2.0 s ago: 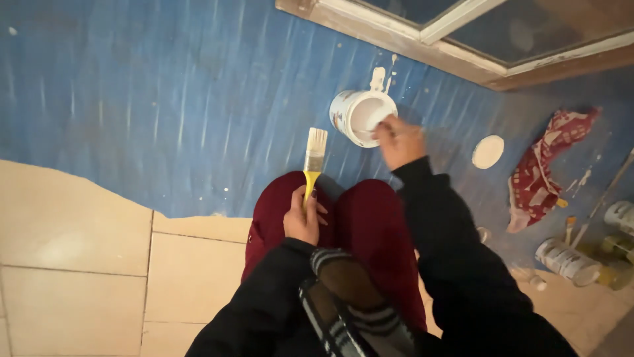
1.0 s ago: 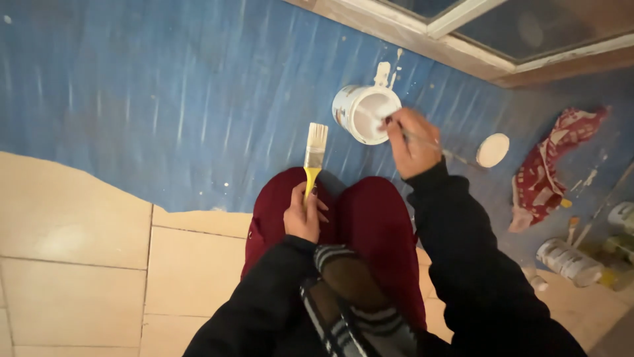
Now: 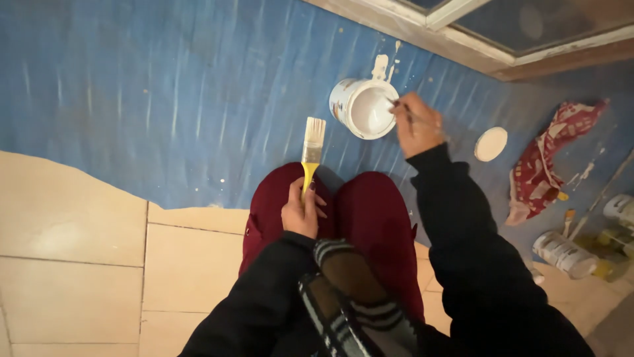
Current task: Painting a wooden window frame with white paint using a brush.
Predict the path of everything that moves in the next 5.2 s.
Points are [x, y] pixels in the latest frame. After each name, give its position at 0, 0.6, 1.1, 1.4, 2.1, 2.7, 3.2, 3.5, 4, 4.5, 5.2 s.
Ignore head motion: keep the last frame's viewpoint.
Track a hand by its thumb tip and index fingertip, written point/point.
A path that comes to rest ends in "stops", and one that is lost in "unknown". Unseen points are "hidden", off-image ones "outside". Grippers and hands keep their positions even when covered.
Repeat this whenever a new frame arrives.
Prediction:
yellow-handled wide paintbrush: [310, 165] [311, 167] [311, 166] [309, 168] [314, 163] [355, 168] [357, 151] [371, 161] [364, 154] [351, 154] [364, 157]
long thin stirring stick: [418, 119] [414, 118] [412, 126] [409, 120] [448, 142] [454, 160] [450, 167] [442, 163] [471, 180] [458, 164] [446, 164]
left hand: [309, 189]/[310, 184] [309, 189]/[311, 184] [309, 189]/[310, 183] [306, 190]/[308, 184] [312, 186]/[313, 179] [348, 192]/[350, 183] [350, 171]/[357, 168] [359, 176]/[367, 174] [355, 169]/[363, 169] [344, 169]/[351, 168] [356, 173]/[364, 174]
right hand: [396, 111]/[396, 114] [392, 118]/[388, 119] [388, 114]/[385, 118] [392, 108]/[387, 109] [450, 133]/[437, 137] [457, 151]/[442, 151] [449, 154]/[434, 154] [448, 153]/[433, 154] [466, 165]/[450, 163] [479, 160]/[460, 158] [454, 161]/[442, 157]

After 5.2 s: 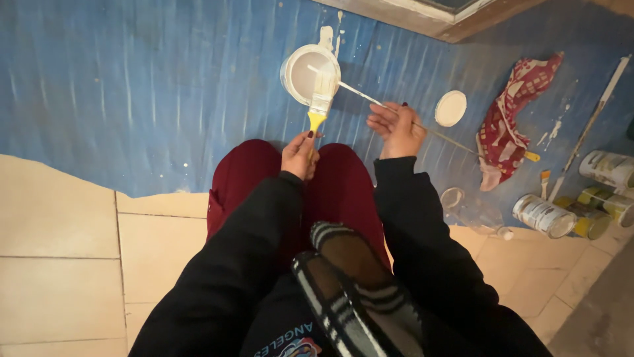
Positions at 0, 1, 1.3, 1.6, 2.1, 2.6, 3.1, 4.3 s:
yellow-handled wide paintbrush: [316, 117] [316, 118] [307, 115] [309, 115] [314, 115] [318, 116] [315, 120] [300, 136]
long thin stirring stick: [394, 111] [409, 125] [419, 131] [405, 125] [412, 129] [401, 128] [411, 135] [462, 164]
left hand: [310, 134]/[319, 135] [310, 136]/[317, 137] [304, 131]/[312, 131] [304, 131]/[311, 131] [307, 131]/[316, 132] [309, 132]/[318, 132] [307, 135]/[316, 135] [293, 153]/[300, 153]
right hand: [401, 106]/[389, 105] [414, 115]/[401, 115] [427, 122]/[415, 122] [415, 119]/[402, 117] [425, 122]/[412, 122] [404, 124]/[399, 120] [407, 133]/[403, 124] [462, 179]/[458, 175]

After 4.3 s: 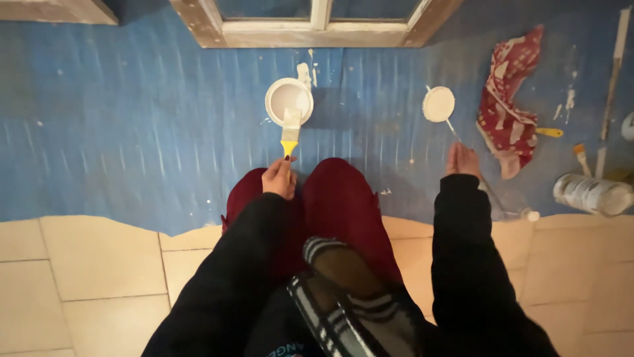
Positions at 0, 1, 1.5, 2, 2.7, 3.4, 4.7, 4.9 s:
yellow-handled wide paintbrush: [289, 146] [325, 134] [332, 90] [314, 87] [349, 99] [357, 112] [382, 46] [377, 40]
long thin stirring stick: [465, 149] [452, 130] stops
left hand: [285, 161]/[293, 161] [318, 154]/[314, 154] [290, 183]/[281, 162] [320, 200]/[315, 183] [324, 207]/[319, 196] [322, 206]/[317, 208] [318, 211]/[315, 215] [317, 214]/[315, 218]
right hand: [472, 165]/[470, 163] [324, 153]/[322, 138] [334, 95]/[343, 90] [311, 87]/[317, 87] [356, 94]/[360, 94] [360, 109]/[364, 108] [387, 48]/[391, 46] [381, 40]/[383, 37]

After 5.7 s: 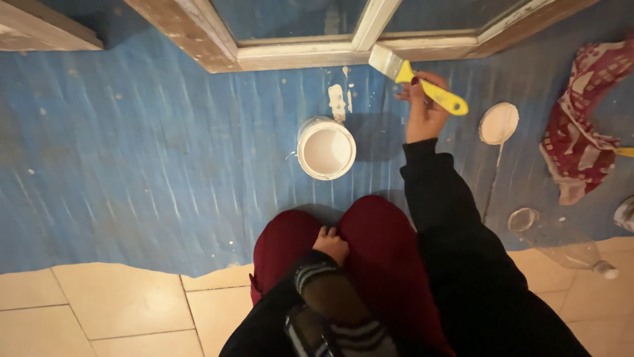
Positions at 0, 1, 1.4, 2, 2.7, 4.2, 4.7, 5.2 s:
yellow-handled wide paintbrush: [413, 78] [461, 78] [408, 81] [485, 70] [481, 70] [452, 158] [347, 167] [343, 167]
left hand: [339, 249]/[336, 250] [342, 247]/[337, 249] [342, 248]/[337, 250] [342, 247]/[337, 249] [341, 249]/[336, 251] [348, 240]/[344, 243] [350, 241]/[351, 241] [349, 241]/[351, 241]
right hand: [420, 75]/[422, 71] [453, 83]/[461, 73] [407, 88]/[412, 77] [478, 78]/[482, 67] [473, 78]/[476, 67] [462, 161]/[470, 153] [346, 167]/[345, 163] [341, 166]/[340, 164]

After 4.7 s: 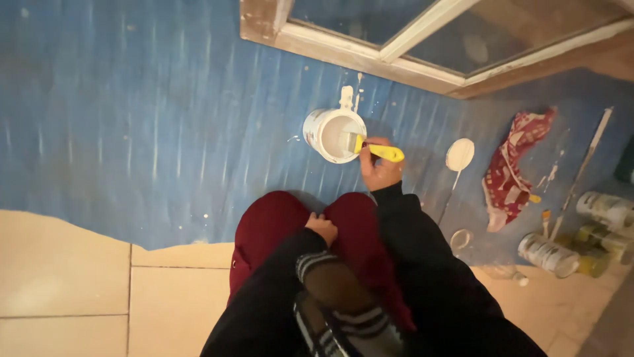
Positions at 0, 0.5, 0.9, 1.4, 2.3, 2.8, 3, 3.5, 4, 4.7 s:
yellow-handled wide paintbrush: [366, 146] [363, 144] [392, 145] [415, 151] outside [610, 70] [602, 61] [612, 56] [608, 51] [563, 67]
left hand: [328, 232]/[327, 234] [328, 231]/[328, 233] [328, 230]/[327, 232] [326, 231]/[324, 233] [314, 227]/[307, 229] [315, 235]/[308, 235] [316, 235]/[310, 236] [318, 237]/[312, 238] [317, 238]/[313, 239] [322, 235]/[315, 239]
right hand: [365, 146]/[365, 141] [361, 144]/[360, 142] [400, 142]/[396, 141] [420, 149]/[416, 148] outside [601, 68]/[616, 59] [597, 65]/[607, 58] [594, 63]/[610, 49] [591, 59]/[608, 47] [553, 79]/[565, 62]

